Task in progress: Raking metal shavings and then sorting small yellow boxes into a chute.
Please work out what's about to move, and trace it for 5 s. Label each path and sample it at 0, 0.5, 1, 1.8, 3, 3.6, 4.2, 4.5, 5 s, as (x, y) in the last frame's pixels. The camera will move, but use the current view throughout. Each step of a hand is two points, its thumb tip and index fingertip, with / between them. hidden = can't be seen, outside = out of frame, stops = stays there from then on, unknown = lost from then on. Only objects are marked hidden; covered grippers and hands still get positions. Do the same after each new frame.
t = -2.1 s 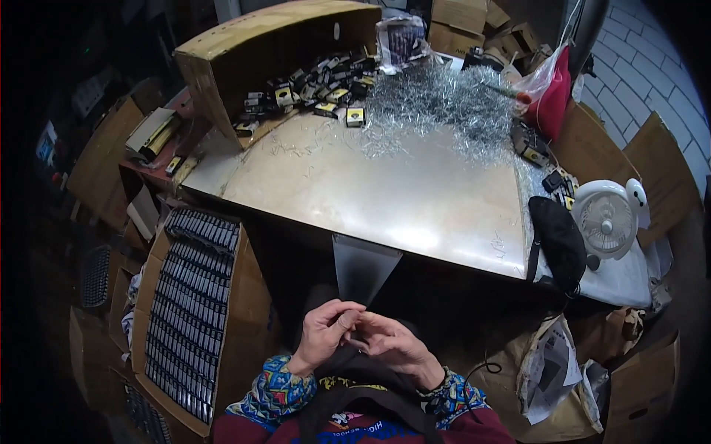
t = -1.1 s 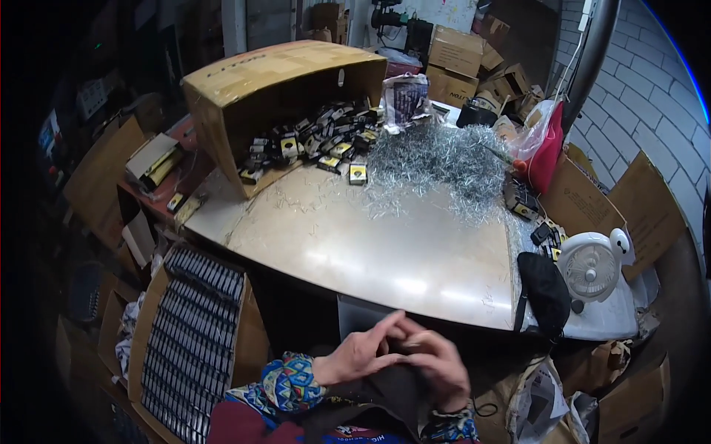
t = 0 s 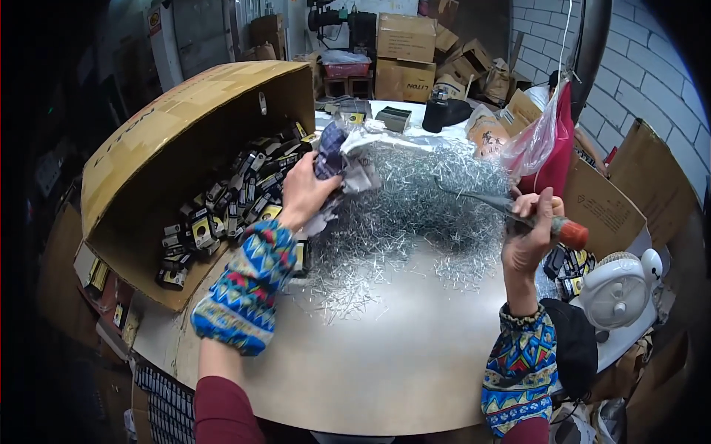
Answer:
hand rake with red-tipped handle: (509, 208) (570, 214) (487, 256) (608, 207) (646, 164) (649, 146) (640, 126) (629, 97) (529, 173)
crumpled purple and white paper: (339, 161) (302, 154) (312, 204) (341, 75) hidden (253, 25) outside outside (414, 138)
tangled pile of silver metal pieces: (417, 200) (396, 262) (395, 273) (497, 149) (435, 118) (485, 85) (501, 5) outside (456, 199)
left hand: (336, 178)/(319, 157) (294, 172)/(282, 161) (301, 217)/(284, 195) (315, 70)/(321, 66) unknown
right hand: (549, 192)/(537, 209) (648, 168)/(628, 212) (452, 178)/(468, 188) (680, 184)/(675, 216) unknown

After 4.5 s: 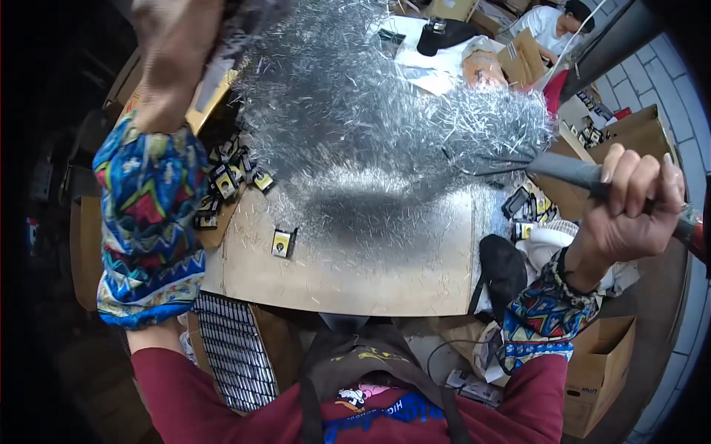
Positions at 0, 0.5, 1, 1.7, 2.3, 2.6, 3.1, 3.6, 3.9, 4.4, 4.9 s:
hand rake with red-tipped handle: (572, 170) (466, 161) (470, 204) (458, 214) stops
crumpled purple and white paper: (242, 28) (379, 88) (335, 93) (319, 94) (319, 94) (319, 94) (319, 94) (319, 94) (319, 94) (319, 94) hidden
tangled pile of silver metal pieces: (361, 111) (413, 151) (391, 139) stops
small yellow and black box: hidden hidden hidden hidden hidden hidden hidden hidden (244, 182) (294, 330) (326, 341)
left hand: (178, 55)/(175, 44) (361, 98)/(351, 77) (325, 91)/(320, 90) (312, 110)/(306, 109) (287, 77)/(284, 78) (273, 116)/(272, 107) (308, 116)/(310, 95) (234, 145)/(234, 135) (250, 193)/(248, 177) (283, 320)/(288, 311) (322, 334)/(324, 328)
right hand: (669, 168)/(652, 200) (495, 163)/(495, 177) (492, 224)/(484, 216) (342, 231)/(344, 216) (340, 234)/(339, 220) (341, 231)/(339, 217) (343, 229)/(342, 216) (346, 215)/(345, 207) (335, 250)/(325, 241) (353, 270)/(350, 256) (350, 264)/(347, 248)

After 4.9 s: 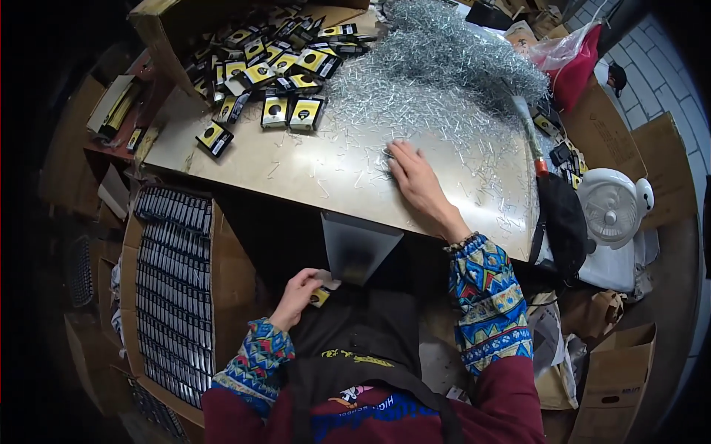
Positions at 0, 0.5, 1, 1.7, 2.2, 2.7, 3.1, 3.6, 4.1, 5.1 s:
small yellow and black box: (319, 294) (343, 302) (343, 295) (343, 280) (349, 268) (353, 278) (352, 276) (362, 268) (377, 191) (161, 142)
small yellow and black box: (214, 138) (214, 138) (214, 138) (214, 138) (214, 138) (214, 138) (214, 138) (214, 138) (214, 138) (210, 175)
left hand: (317, 282)/(320, 275) (340, 285)/(341, 280) (353, 298)/(344, 279) (348, 288)/(333, 258) (364, 283)/(333, 237) (362, 282)/(346, 251) (358, 284)/(343, 253) (368, 277)/(353, 252) (374, 200)/(364, 178) (206, 167)/(212, 160)
right hand: (394, 159)/(392, 143) (344, 212)/(351, 184) (371, 263)/(356, 251) (361, 277)/(358, 271) (374, 265)/(378, 249) (360, 275)/(361, 261) (360, 276)/(359, 263) (367, 275)/(367, 264) (402, 199)/(402, 186) (457, 172)/(467, 155)

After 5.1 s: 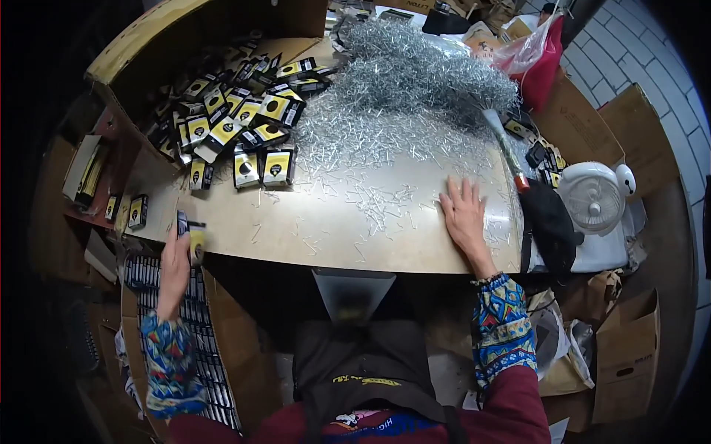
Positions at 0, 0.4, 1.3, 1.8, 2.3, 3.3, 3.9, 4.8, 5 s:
small yellow and black box: (193, 241) (297, 321) (344, 340) (344, 339) (351, 314) (354, 314) (399, 251) (144, 204) (144, 204)
left hand: (188, 234)/(192, 225) (285, 308)/(290, 297) (355, 343)/(344, 322) (354, 347)/(334, 313) (367, 324)/(330, 284) (362, 326)/(342, 299) (354, 279)/(332, 253) (276, 170)/(264, 170) (305, 178)/(288, 160)
right hand: (439, 197)/(447, 176) (385, 188)/(391, 165) (367, 314)/(354, 303) (361, 329)/(356, 320) (364, 312)/(365, 293) (360, 313)/(358, 300) (426, 234)/(423, 219) (366, 176)/(364, 161) (382, 204)/(378, 186)

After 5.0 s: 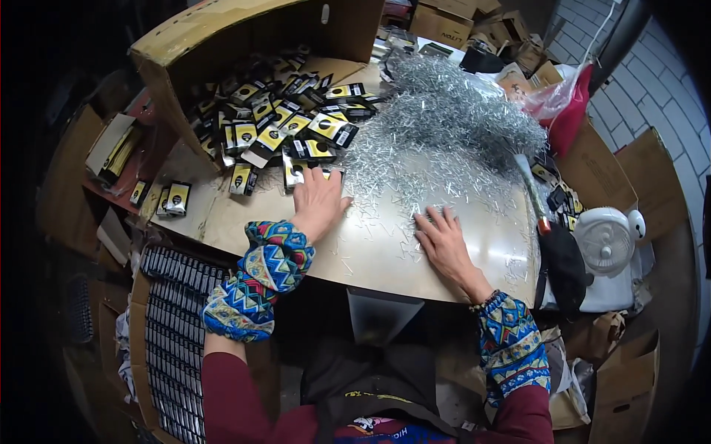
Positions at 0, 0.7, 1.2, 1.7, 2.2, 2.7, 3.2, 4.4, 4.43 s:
small yellow and black box: (331, 178) (317, 213) (321, 322) (360, 357) (366, 362) (360, 346) (365, 344) (376, 333) (376, 333)
left hand: (347, 200)/(332, 181) (314, 227)/(306, 191) (308, 301)/(317, 293) (361, 347)/(361, 339) (363, 349)/(361, 343) (372, 358)/(350, 332) (373, 357)/(353, 318) (379, 346)/(367, 318) (379, 345)/(367, 318)
right hand: (415, 234)/(413, 217) (404, 236)/(407, 216) (411, 250)/(409, 232) (416, 243)/(415, 216) (377, 302)/(383, 277) (373, 356)/(362, 343) (384, 339)/(381, 333) (386, 331)/(385, 321) (386, 330)/(385, 321)

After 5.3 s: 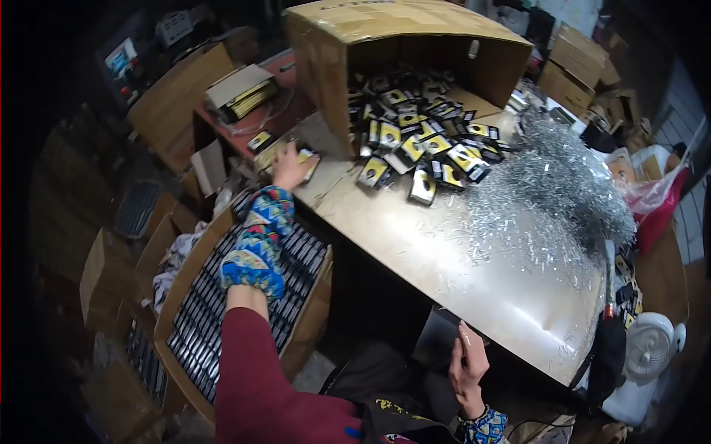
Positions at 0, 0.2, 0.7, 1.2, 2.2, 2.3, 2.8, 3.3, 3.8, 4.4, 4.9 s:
small yellow and black box: (307, 164) (312, 159) (321, 157) stops
small yellow and black box: (422, 186) (422, 186) (422, 183) (418, 250) (403, 371) (404, 372) (406, 377) (406, 375) (408, 361) (418, 359) (435, 340)
left hand: (316, 156)/(295, 143) (319, 145)/(304, 131) (424, 192)/(413, 167) (428, 215)/(432, 195) (408, 359)/(411, 356) (409, 360)/(412, 356) (411, 364)/(416, 358) (410, 362)/(416, 355) (416, 378)/(407, 345) (419, 372)/(414, 328) (436, 355)/(431, 314)
right hand: (457, 340)/(461, 327) (472, 303)/(476, 285) (499, 270)/(506, 253) (523, 264)/(533, 248) (456, 299)/(467, 278) (453, 306)/(465, 285) (472, 300)/(480, 280) (486, 305)/(497, 281) (422, 375)/(418, 356) (437, 358)/(439, 351) (461, 342)/(463, 331)

